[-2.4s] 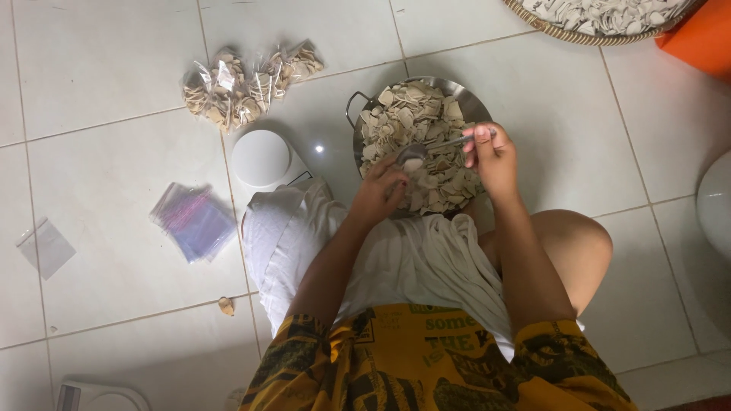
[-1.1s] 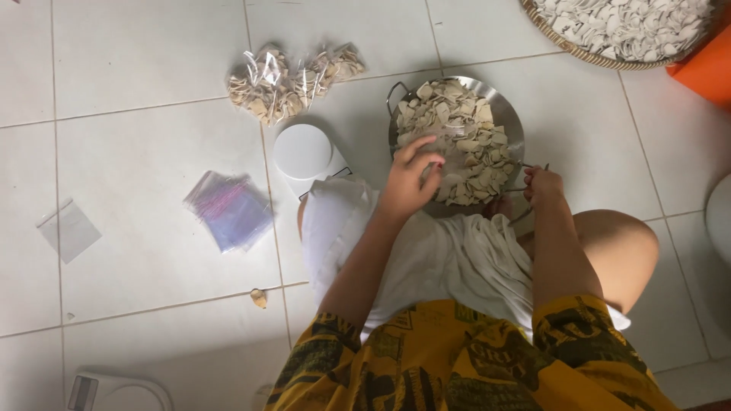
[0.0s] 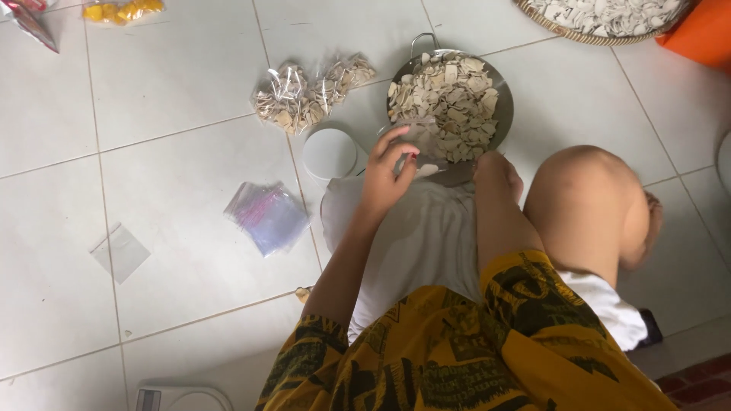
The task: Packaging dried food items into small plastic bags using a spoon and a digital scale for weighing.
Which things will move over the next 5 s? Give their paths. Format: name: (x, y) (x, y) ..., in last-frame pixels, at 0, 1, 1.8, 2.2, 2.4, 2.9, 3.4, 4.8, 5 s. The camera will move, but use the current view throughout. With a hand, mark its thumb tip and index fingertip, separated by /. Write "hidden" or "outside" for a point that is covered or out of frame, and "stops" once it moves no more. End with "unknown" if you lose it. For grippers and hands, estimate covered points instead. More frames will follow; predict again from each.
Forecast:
metal spoon: hidden (463, 192) hidden hidden hidden hidden (653, 180) hidden (588, 127)
small clear zip bag: (420, 148) (436, 141) (467, 132) (449, 125) (447, 119) (457, 113) (513, 116) (500, 117) (489, 122)
left hand: (410, 154)/(415, 153) (422, 147)/(428, 143) (454, 140)/(461, 136) (436, 131)/(441, 129) (434, 122)/(437, 120) (453, 125)/(456, 120) (506, 135)/(509, 130) (489, 125)/(495, 124) (479, 131)/(483, 130)
right hand: (502, 167)/(489, 161) (479, 178)/(483, 178) (536, 172)/(542, 179) (533, 219)/(531, 214) (537, 214)/(551, 218) (632, 207)/(634, 218) (635, 178)/(627, 187) (569, 155)/(563, 162) (566, 119)/(555, 125)

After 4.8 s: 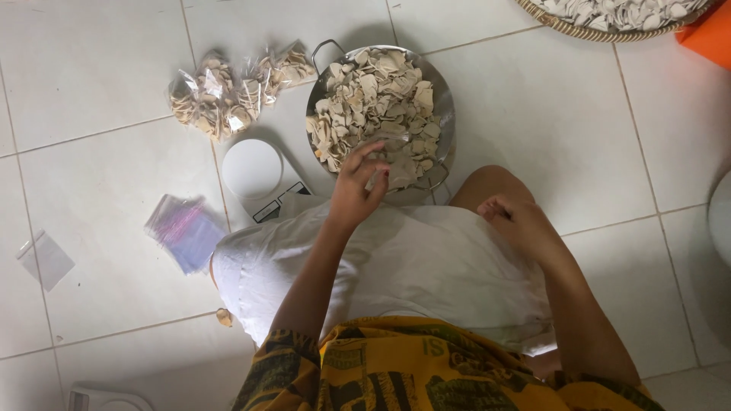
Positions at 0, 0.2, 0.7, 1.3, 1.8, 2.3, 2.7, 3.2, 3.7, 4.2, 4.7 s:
metal spoon: hidden (504, 176) (444, 190) (446, 185) (436, 190) (346, 182) (287, 177) (364, 159) (466, 135) (479, 170) (467, 166)
small clear zip bag: (397, 160) (388, 162) (354, 171) (359, 176) (346, 170) (312, 124) (330, 135) (329, 142) (355, 163) (366, 189) (369, 185)
steel wok of dried chips: (380, 118) (380, 118) (381, 121) (386, 124) (397, 139) (390, 143) stops
left hand: (384, 168)/(390, 168) (377, 172)/(380, 172) (345, 184)/(348, 183) (349, 189)/(352, 187) (338, 187)/(342, 187) (300, 143)/(306, 143) (321, 150)/(323, 149) (317, 157)/(326, 155) (352, 178)/(352, 177) (362, 198)/(361, 196) (364, 205)/(365, 203)
right hand: (481, 207)/(481, 207) (479, 164)/(470, 167) (407, 193)/(407, 190) (407, 197)/(409, 193) (389, 200)/(394, 199) (254, 186)/(254, 160) (246, 189)/(253, 150) (309, 122)/(311, 123) (491, 135)/(474, 139) (495, 152)/(488, 167) (473, 153)/(464, 165)

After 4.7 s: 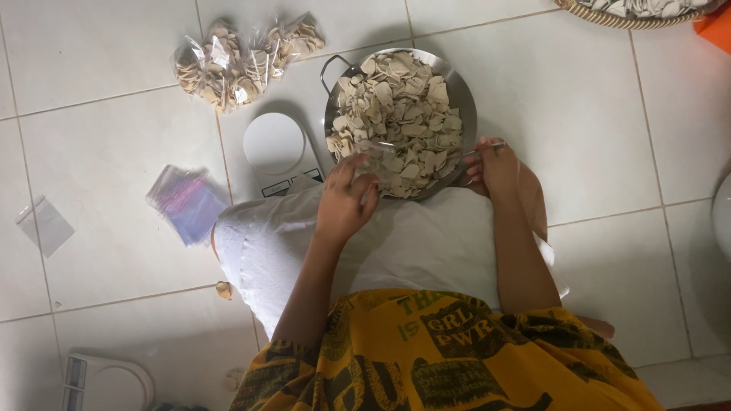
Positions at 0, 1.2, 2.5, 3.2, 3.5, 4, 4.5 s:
metal spoon: (477, 151) (438, 131) (477, 144) (461, 143) (455, 135) (451, 136) (443, 140)
small clear zip bag: (379, 163) (393, 157) (384, 161) (379, 160) (380, 160) (379, 159) (374, 158)
left hand: (373, 183)/(374, 181) (394, 169)/(395, 167) (379, 177)/(381, 176) (373, 179)/(376, 177) stops
right hand: (484, 137)/(474, 149) (461, 121)/(458, 122) (496, 128)/(493, 138) (492, 121)/(476, 132) (480, 118)/(463, 130) (473, 121)/(456, 130) (472, 121)/(455, 131)

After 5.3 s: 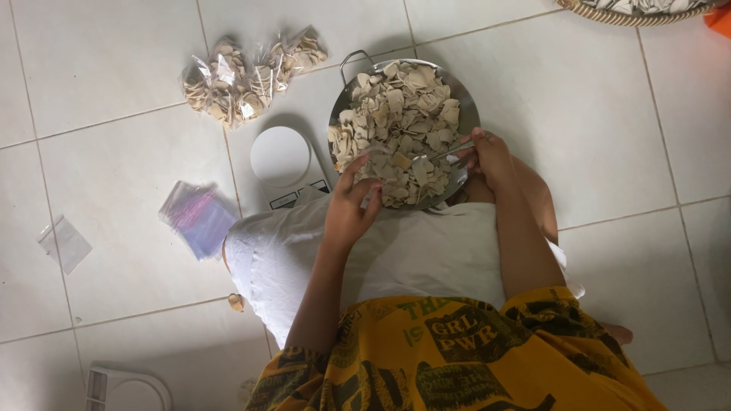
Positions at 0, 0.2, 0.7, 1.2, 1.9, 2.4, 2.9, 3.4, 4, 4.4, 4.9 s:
metal spoon: (452, 150) (460, 150) (456, 152) (458, 150) (430, 137) (487, 138) (472, 137) (473, 136) (466, 140) (467, 138) (461, 138)
small clear zip bag: (382, 170) (384, 168) (385, 165) (385, 166) (392, 171) (386, 158) (386, 150) (387, 147) (384, 148) (384, 149) (389, 156)
left hand: (378, 185)/(380, 184) (379, 185)/(382, 184) (379, 182)/(382, 182) (378, 182)/(381, 181) (395, 182)/(398, 178) (392, 172)/(395, 171) (387, 166)/(390, 165) (389, 165)/(392, 164) (386, 165)/(389, 165) stops
right hand: (478, 128)/(461, 141) (476, 130)/(461, 143) (476, 129)/(461, 144) (480, 127)/(463, 140) (451, 106)/(444, 124) (535, 124)/(506, 132) (476, 130)/(474, 127) (503, 124)/(483, 131) (492, 124)/(473, 133) (489, 125)/(471, 132) (499, 122)/(478, 131)

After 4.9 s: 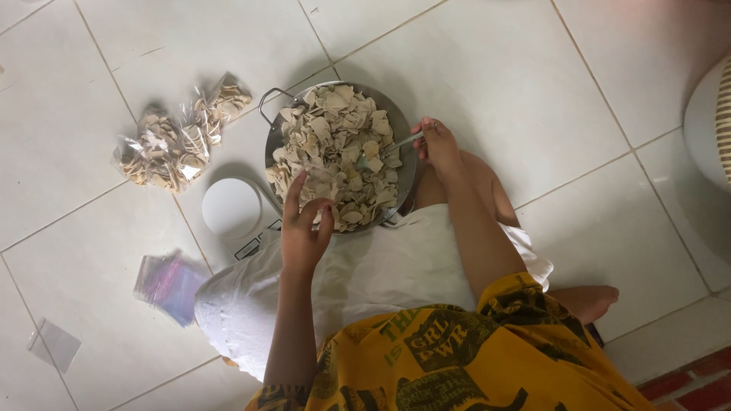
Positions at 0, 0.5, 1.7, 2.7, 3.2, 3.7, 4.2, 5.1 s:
metal spoon: (399, 144) (391, 140) (405, 136) (399, 143) (393, 143) (392, 143) (361, 173) (400, 139)
small clear zip bag: (321, 188) (335, 192) (304, 206) (305, 208) (305, 207) (323, 205) (326, 208) (290, 206)
left hand: (325, 203)/(328, 202) (341, 212)/(343, 208) (320, 217)/(324, 214) (322, 219)/(326, 215) (322, 219)/(327, 215) (338, 217)/(339, 215) (339, 216)/(343, 212) (295, 202)/(298, 197)
right hand: (429, 119)/(413, 132) (440, 116)/(417, 129) (437, 118)/(424, 129) (410, 130)/(397, 137) (416, 129)/(402, 135) (436, 118)/(418, 131) (383, 151)/(375, 164) (446, 118)/(427, 128)

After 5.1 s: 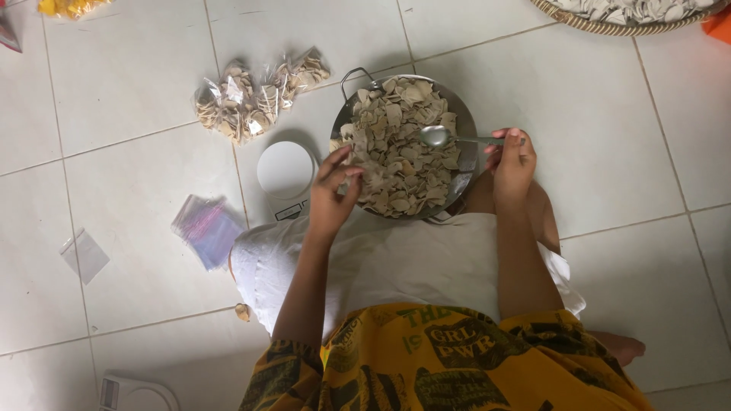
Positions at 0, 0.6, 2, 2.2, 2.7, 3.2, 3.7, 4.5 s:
metal spoon: (468, 139) (461, 148) (460, 150) (461, 151) (461, 149) (461, 150) (457, 151) (455, 154)
small clear zip bag: (358, 171) (288, 172) (286, 160) (286, 160) (286, 160) (290, 159) (278, 108) (293, 96)
white digital scale: (291, 180) (291, 180) (296, 180) (304, 173) stops
left hand: (357, 172)/(362, 168) (269, 168)/(269, 162) (284, 206)/(276, 207) (284, 201)/(277, 198) (263, 182)/(260, 180) (270, 167)/(268, 168) (266, 122)/(267, 122) (272, 101)/(258, 86)
right hand: (521, 128)/(497, 135) (501, 134)/(483, 143) (504, 131)/(487, 143) (503, 133)/(487, 144) (503, 132)/(487, 143) (500, 134)/(484, 144) stops

